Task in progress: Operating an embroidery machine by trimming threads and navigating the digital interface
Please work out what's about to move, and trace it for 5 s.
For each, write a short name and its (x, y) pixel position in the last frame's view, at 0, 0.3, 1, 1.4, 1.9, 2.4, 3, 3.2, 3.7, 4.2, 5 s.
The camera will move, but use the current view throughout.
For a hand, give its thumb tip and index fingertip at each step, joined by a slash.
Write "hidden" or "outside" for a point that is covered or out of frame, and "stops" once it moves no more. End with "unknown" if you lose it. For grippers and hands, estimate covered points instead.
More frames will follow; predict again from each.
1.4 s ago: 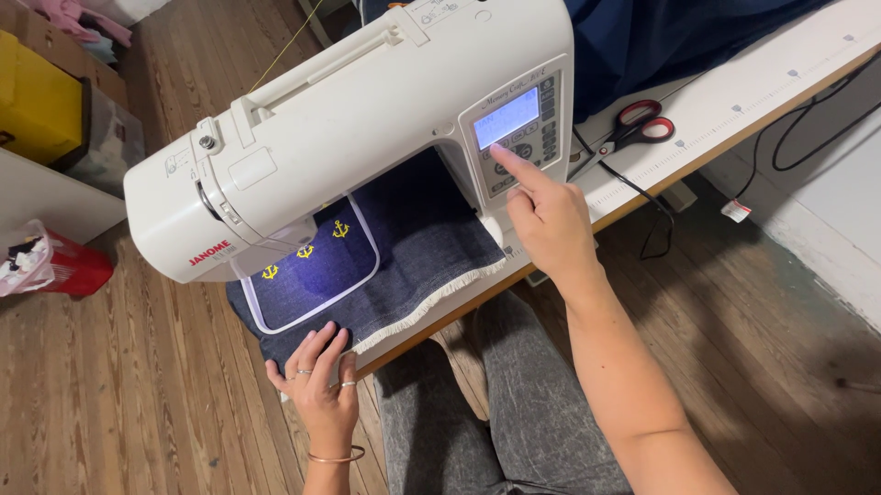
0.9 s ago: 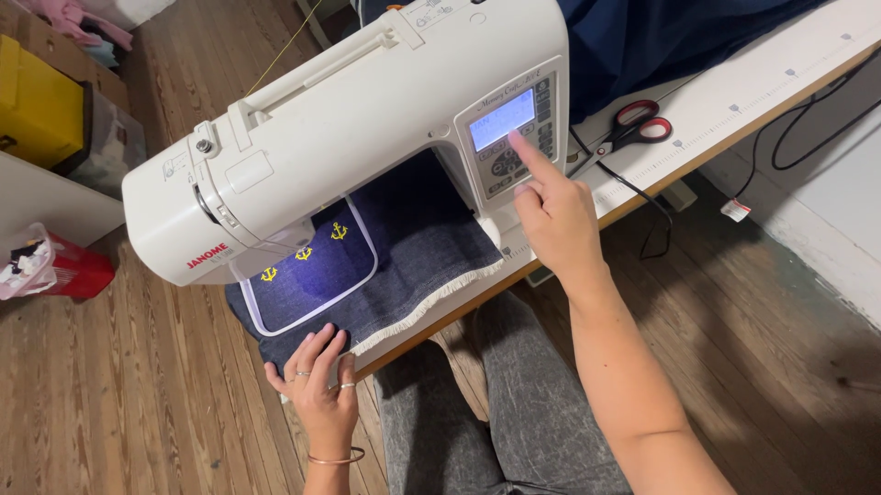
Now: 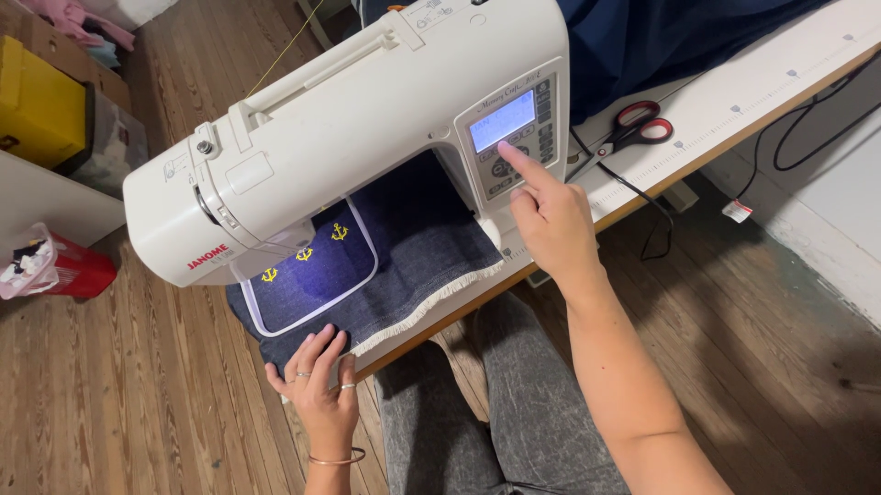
right hand: (524, 192)/(502, 143) (525, 194)/(502, 145) (513, 200)/(484, 157) (513, 198)/(484, 156) (515, 198)/(487, 150) (512, 201)/(488, 152) (539, 197)/(521, 144) (540, 187)/(523, 132) (542, 184)/(525, 128) (536, 185)/(519, 131) (538, 196)/(520, 144)

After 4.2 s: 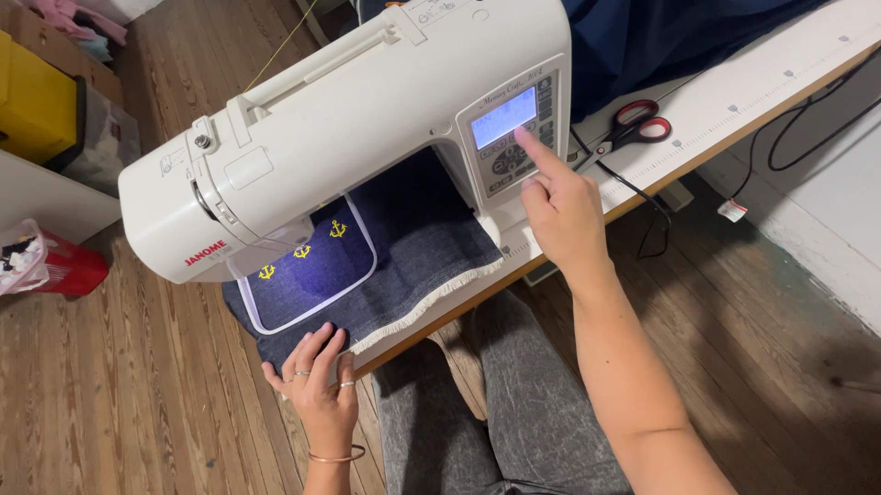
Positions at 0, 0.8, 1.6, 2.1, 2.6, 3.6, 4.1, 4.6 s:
right hand: (535, 184)/(519, 129) (537, 195)/(519, 143) (545, 173)/(535, 118) (548, 172)/(540, 123) (552, 171)/(537, 126) (546, 170)/(528, 123) (552, 190)/(535, 145) (524, 201)/(507, 168)

